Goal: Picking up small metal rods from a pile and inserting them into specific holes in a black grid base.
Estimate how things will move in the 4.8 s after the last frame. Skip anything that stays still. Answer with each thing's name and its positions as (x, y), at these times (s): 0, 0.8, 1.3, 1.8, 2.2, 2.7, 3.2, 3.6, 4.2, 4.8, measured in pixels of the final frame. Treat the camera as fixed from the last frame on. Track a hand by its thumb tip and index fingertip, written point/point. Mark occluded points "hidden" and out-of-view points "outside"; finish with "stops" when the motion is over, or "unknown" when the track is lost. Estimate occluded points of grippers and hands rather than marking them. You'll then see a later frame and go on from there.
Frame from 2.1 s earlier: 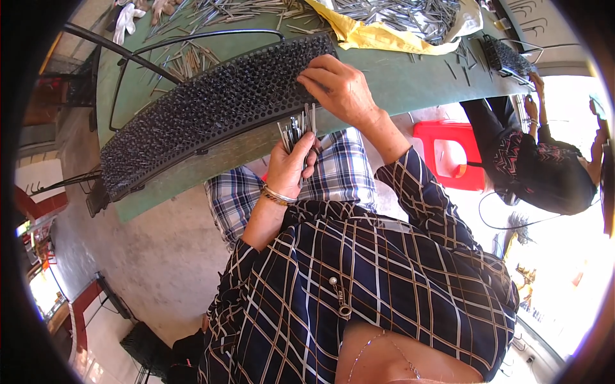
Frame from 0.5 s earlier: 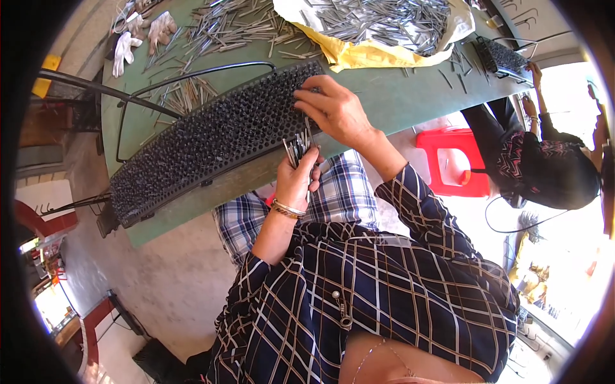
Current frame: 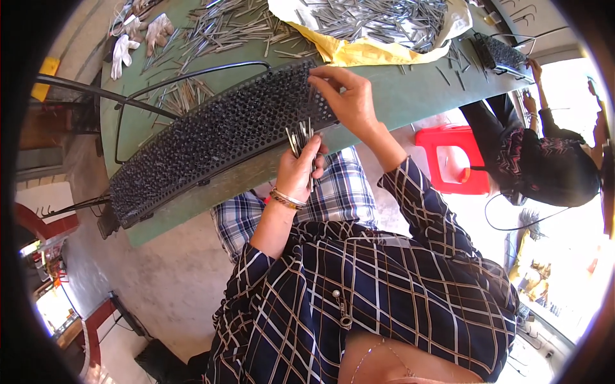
bundle of small metal rods: (302, 142) (301, 144) (310, 145) (307, 146) (308, 146) (309, 147) (310, 149) (309, 147) (312, 150) (307, 147)
few small metal rods: hidden hidden (315, 136) (318, 124) (323, 95) (314, 91) (312, 95) (311, 100) hidden hidden
left hand: (318, 140)/(323, 141) (317, 145)/(324, 144) (325, 149)/(328, 146) (322, 144)/(322, 144) (319, 145)/(323, 138) (321, 148)/(324, 143) (321, 150)/(323, 146) (321, 148)/(322, 146) (324, 150)/(324, 152) (318, 150)/(322, 146)
right hand: (314, 82)/(314, 73) (306, 98)/(304, 89) (311, 125)/(310, 125) (321, 105)/(321, 112) (328, 77)/(330, 77) (317, 75)/(322, 71) (320, 81)/(320, 74) (318, 90)/(318, 83) (318, 93)/(316, 85) (313, 94)/(321, 86)

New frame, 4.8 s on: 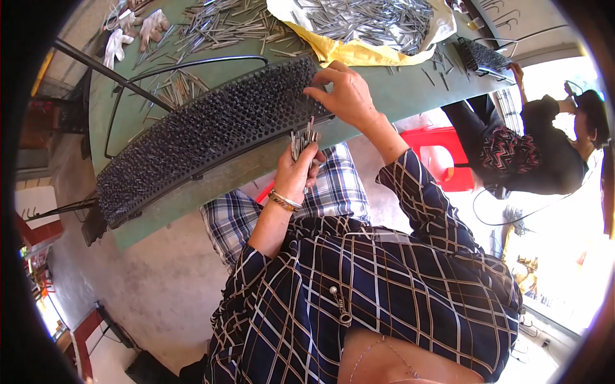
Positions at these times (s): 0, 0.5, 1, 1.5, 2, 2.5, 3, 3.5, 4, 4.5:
small metal rod: hidden hidden hidden hidden hidden (307, 124) (319, 126) (327, 76) (313, 82) hidden
right hand: (310, 90)/(318, 83) (312, 90)/(319, 88) (313, 91)/(323, 86) (323, 78)/(329, 73) (318, 89)/(318, 81) (317, 96)/(316, 84) (324, 112)/(320, 119) (336, 68)/(336, 66) (318, 83)/(320, 77) (317, 87)/(320, 82)

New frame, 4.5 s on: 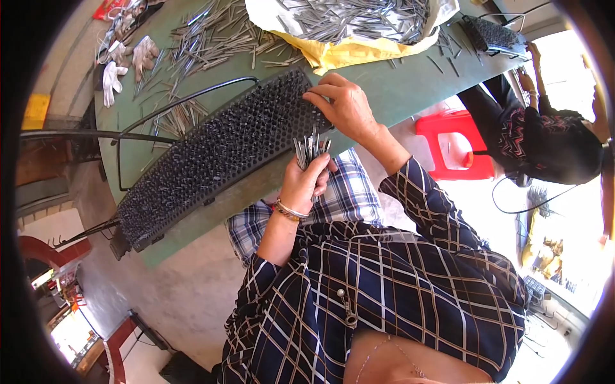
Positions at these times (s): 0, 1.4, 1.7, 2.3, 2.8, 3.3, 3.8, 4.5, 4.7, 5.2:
bundle of small metal rods: (310, 153) (316, 153) (313, 151) (312, 154) (301, 154) (295, 157) (298, 158) stops
small metal rod: hidden hidden hidden hidden (316, 143) (316, 137) (295, 106) hidden hidden hidden
left hand: (326, 156)/(326, 153) (329, 149)/(336, 151) (329, 152)/(333, 153) (326, 151)/(333, 152) (316, 150)/(324, 149) (309, 149)/(317, 147) (314, 153)/(320, 153) stops
right hand: (309, 99)/(313, 92) (311, 95)/(312, 88) (311, 96)/(312, 89) (322, 96)/(320, 85) (313, 132)/(313, 133) (314, 119)/(312, 118) (300, 102)/(297, 95) (303, 103)/(294, 94) (305, 105)/(294, 98) (306, 103)/(297, 99)

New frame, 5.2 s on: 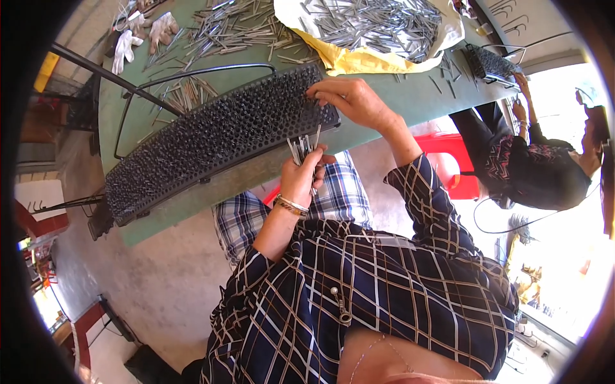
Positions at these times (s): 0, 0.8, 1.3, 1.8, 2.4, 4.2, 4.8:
small metal rod: (318, 136) (322, 134) (324, 134) (322, 91) hidden hidden hidden
right hand: (322, 96)/(314, 91) (319, 106)/(308, 96) (329, 121)/(324, 114) (330, 93)/(327, 83) (337, 115)/(332, 108) (323, 99)/(320, 81) (324, 116)/(323, 105)

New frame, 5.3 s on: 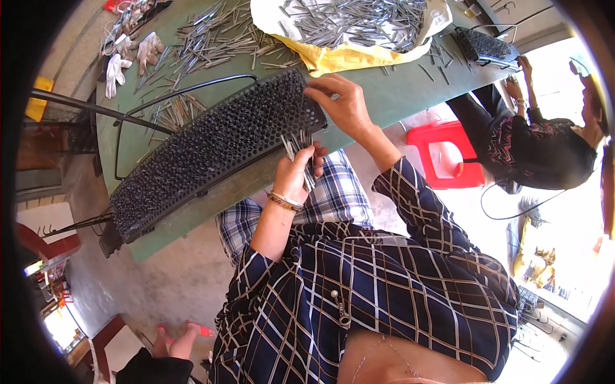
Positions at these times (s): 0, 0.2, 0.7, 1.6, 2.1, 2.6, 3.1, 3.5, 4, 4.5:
small metal rod: hidden hidden (305, 117) (294, 110) hidden hidden hidden hidden hidden hidden
small metal rod: hidden hidden hidden hidden hidden hidden hidden hidden (301, 144) (314, 135)
left hand: (310, 145)/(318, 145) (311, 147)/(320, 147) (308, 147)/(317, 146) (308, 150)/(317, 152) (312, 153)/(319, 153) (315, 155)/(322, 151) (317, 156)/(324, 153) (314, 153)/(321, 150) (311, 153)/(319, 152) (319, 145)/(329, 143)
right hand: (310, 93)/(311, 83) (309, 99)/(310, 91) (313, 110)/(314, 105) (299, 105)/(295, 98) (299, 106)/(294, 93) (300, 110)/(292, 98) (296, 119)/(287, 109) (303, 118)/(296, 109) (296, 113)/(290, 106) (316, 124)/(318, 125)

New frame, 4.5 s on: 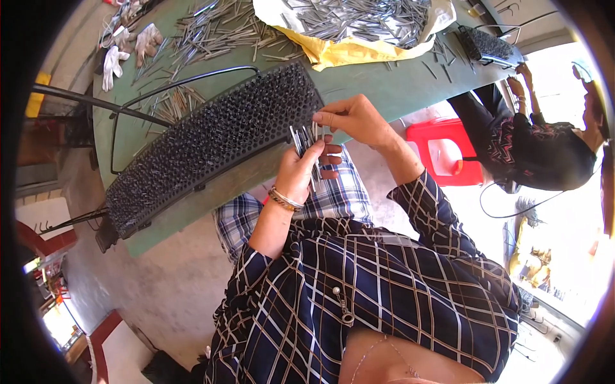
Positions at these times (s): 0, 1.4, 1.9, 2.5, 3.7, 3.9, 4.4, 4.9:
bundle of small metal rods: (306, 144) (301, 145) (303, 148) (307, 148) (299, 146) (296, 146) (288, 152) (279, 159)
small metal rod: hidden hidden hidden hidden hidden hidden (294, 145) (277, 117)
left hand: (321, 140)/(331, 138) (315, 141)/(325, 138) (319, 145)/(327, 144) (322, 147)/(331, 145) (313, 144)/(321, 143) (310, 147)/(320, 145) (306, 151)/(314, 155) (292, 158)/(301, 154)
right hand: (318, 118)/(319, 119) (326, 94)/(325, 90) (319, 93)/(316, 85) (318, 97)/(313, 91) (318, 102)/(317, 90) (320, 102)/(320, 91) (300, 138)/(297, 136) (283, 111)/(281, 104)

